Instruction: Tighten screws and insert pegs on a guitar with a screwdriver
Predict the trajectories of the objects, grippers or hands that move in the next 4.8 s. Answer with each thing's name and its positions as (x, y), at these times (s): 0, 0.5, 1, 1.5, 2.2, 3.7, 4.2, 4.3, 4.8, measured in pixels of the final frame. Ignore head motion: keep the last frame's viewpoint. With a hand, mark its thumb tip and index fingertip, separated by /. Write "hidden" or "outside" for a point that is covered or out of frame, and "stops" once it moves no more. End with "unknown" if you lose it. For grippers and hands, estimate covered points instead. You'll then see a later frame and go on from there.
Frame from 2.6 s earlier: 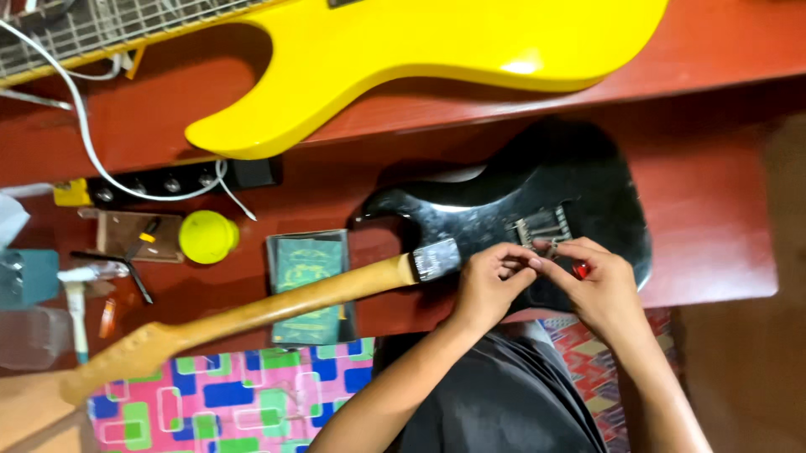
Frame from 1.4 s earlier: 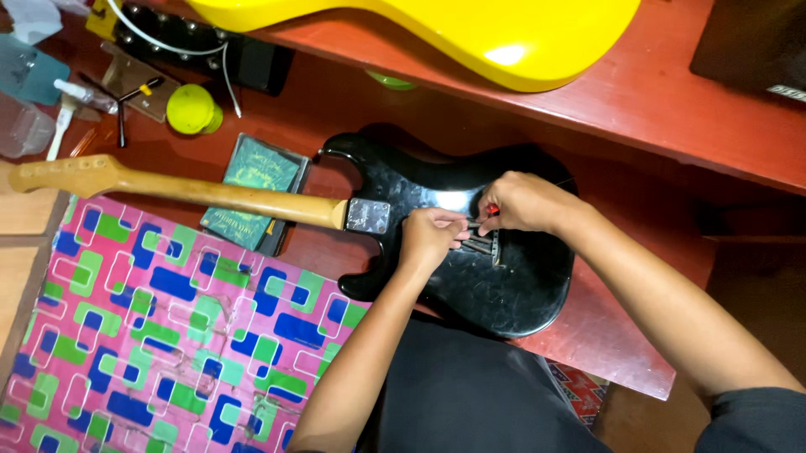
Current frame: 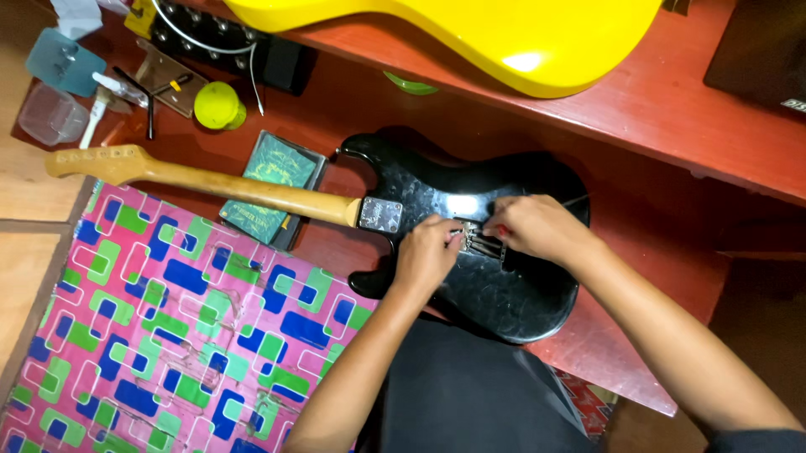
red-handled screwdriver: (501, 232) (628, 278) (566, 290) (534, 239) (525, 236) (525, 240) (521, 231) (522, 232) (556, 257)
left hand: (460, 240)/(464, 230) (488, 247)/(497, 238) (472, 248)/(474, 249) (484, 254)/(483, 239) (482, 255)/(485, 246) (484, 254)/(487, 250) (482, 254)/(484, 250) (482, 252)/(486, 247) (474, 243)/(475, 247)
right hand: (495, 236)/(498, 236) (685, 273)/(655, 264) (589, 296)/(582, 284) (554, 237)/(546, 231) (548, 233)/(539, 233) (550, 225)/(550, 242) (548, 220)/(550, 247) (547, 235)/(547, 231) (593, 256)/(569, 257)

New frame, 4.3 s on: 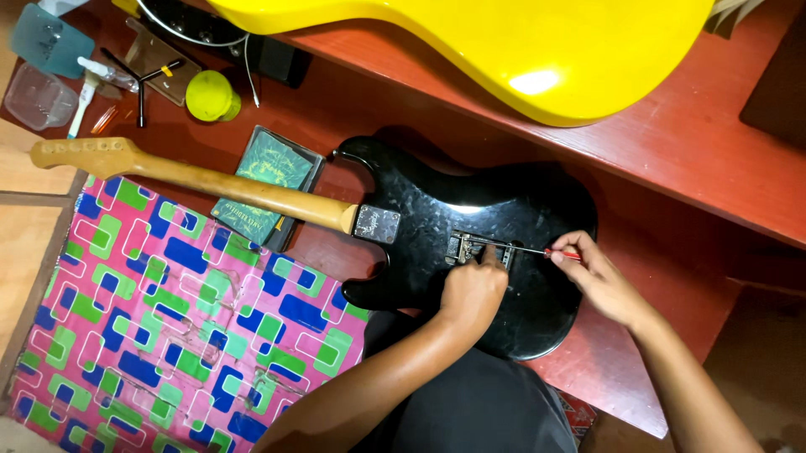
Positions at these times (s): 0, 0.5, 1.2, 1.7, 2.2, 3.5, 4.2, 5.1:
red-handled screwdriver: (529, 249) (562, 280) (532, 285) (533, 284) (535, 280) (554, 290) (523, 247) (523, 251)
left hand: (485, 271)/(489, 264) (478, 257)/(478, 262) (503, 234)/(501, 256) (502, 239)/(502, 258) (503, 239)/(499, 256) (495, 255)/(493, 268) (494, 278)/(490, 249) (488, 281)/(491, 255)
right hand: (555, 256)/(555, 249) (602, 284)/(575, 280) (554, 287)/(536, 284) (558, 284)/(539, 285) (561, 288)/(555, 289) (576, 293)/(565, 296) (556, 244)/(539, 251) (556, 248)/(539, 255)

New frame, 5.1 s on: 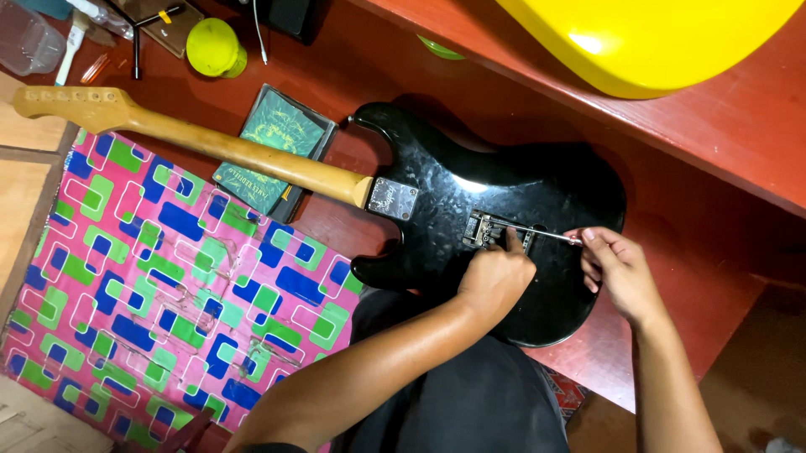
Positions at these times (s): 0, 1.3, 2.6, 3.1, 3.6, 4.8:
red-handled screwdriver: (548, 234) (550, 233) (554, 233) (563, 289) (555, 272) (550, 273)
left hand: (507, 263)/(511, 236) (505, 258)/(509, 249) (501, 261)/(507, 254) (506, 238)/(500, 243) (515, 242)/(510, 243) (515, 242)/(514, 242)
right hand: (586, 233)/(565, 239) (586, 228)/(567, 233) (588, 227)/(580, 257) (600, 306)/(581, 299) (581, 283)/(564, 271) (577, 283)/(559, 286)

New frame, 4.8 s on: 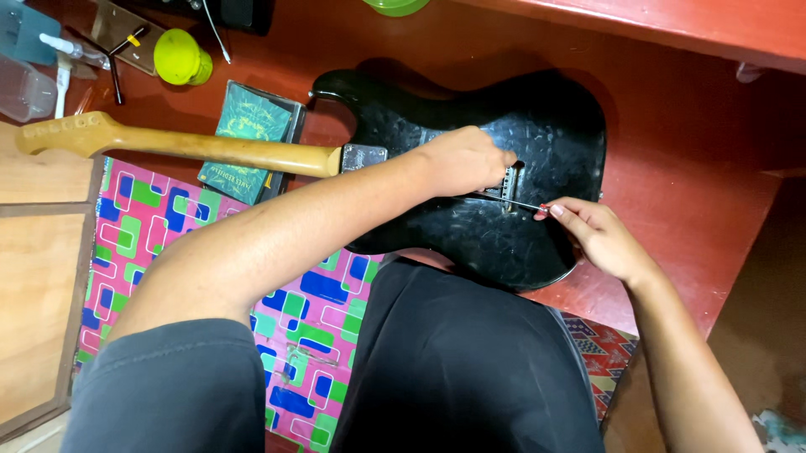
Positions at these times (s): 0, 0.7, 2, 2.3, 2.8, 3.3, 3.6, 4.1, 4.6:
red-handled screwdriver: (526, 205) (530, 204) (531, 205) (560, 179) (520, 172) stops
left hand: (485, 182)/(483, 182) (488, 185)/(480, 182) (486, 180)/(478, 185) (485, 209)/(483, 211) (481, 206)/(479, 203) (479, 206)/(481, 194) (478, 202)/(481, 194) (477, 205)/(482, 205) (475, 205)/(480, 212)
right hand: (555, 209)/(539, 218) (557, 206)/(542, 219) (550, 202)/(547, 216) (597, 184)/(587, 196) (554, 169)/(541, 185) (550, 167)/(536, 185) (550, 158)/(537, 186) (552, 166)/(550, 184) (548, 167)/(560, 178)

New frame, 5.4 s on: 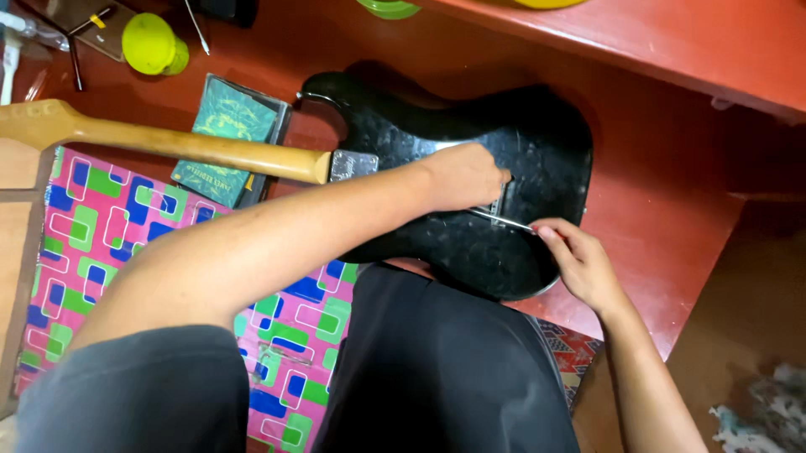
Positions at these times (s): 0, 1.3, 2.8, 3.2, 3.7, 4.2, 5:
red-handled screwdriver: (516, 225) (517, 221) (512, 188) (513, 187) (517, 186) (519, 188) (522, 176)
left hand: (486, 178)/(479, 194) (485, 188)/(476, 197) (472, 216)/(474, 202) (471, 215)/(474, 197) (471, 218)/(474, 217) stops
right hand: (539, 230)/(528, 222) (542, 213)/(536, 243) (536, 191)/(524, 194) (535, 188)/(523, 194) (543, 191)/(541, 191) (542, 201)/(542, 194) (544, 183)/(546, 172)

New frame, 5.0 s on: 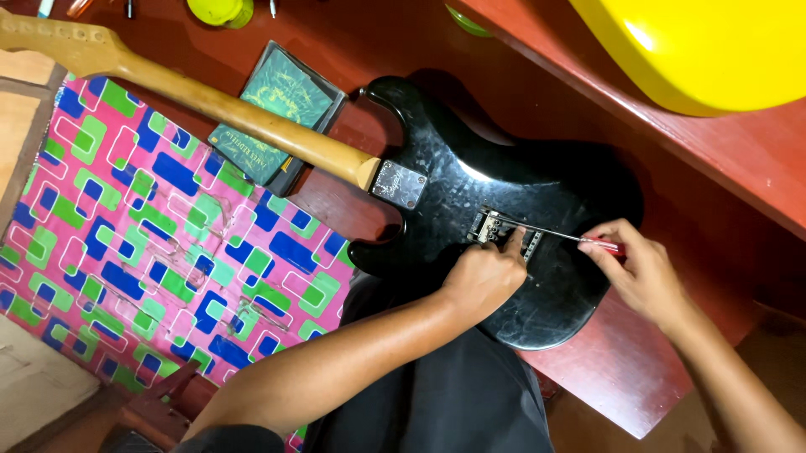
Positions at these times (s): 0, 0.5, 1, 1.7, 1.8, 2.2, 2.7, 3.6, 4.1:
red-handled screwdriver: (564, 235) (558, 243) (574, 251) (547, 283) stops
left hand: (501, 262)/(504, 264) (501, 263)/(502, 266) (501, 255)/(509, 241) (522, 237)/(514, 249) (517, 236)/(510, 245) (518, 240)/(508, 243) (516, 241)/(508, 240) (513, 248)/(510, 242) (512, 246)/(509, 239)
right hand: (586, 250)/(590, 239) (578, 257)/(576, 250) (608, 263)/(596, 270) (564, 293)/(555, 282) (566, 294)/(557, 284) (570, 291)/(557, 286) (568, 291)/(557, 285) (565, 298)/(569, 285) (564, 300)/(566, 286)

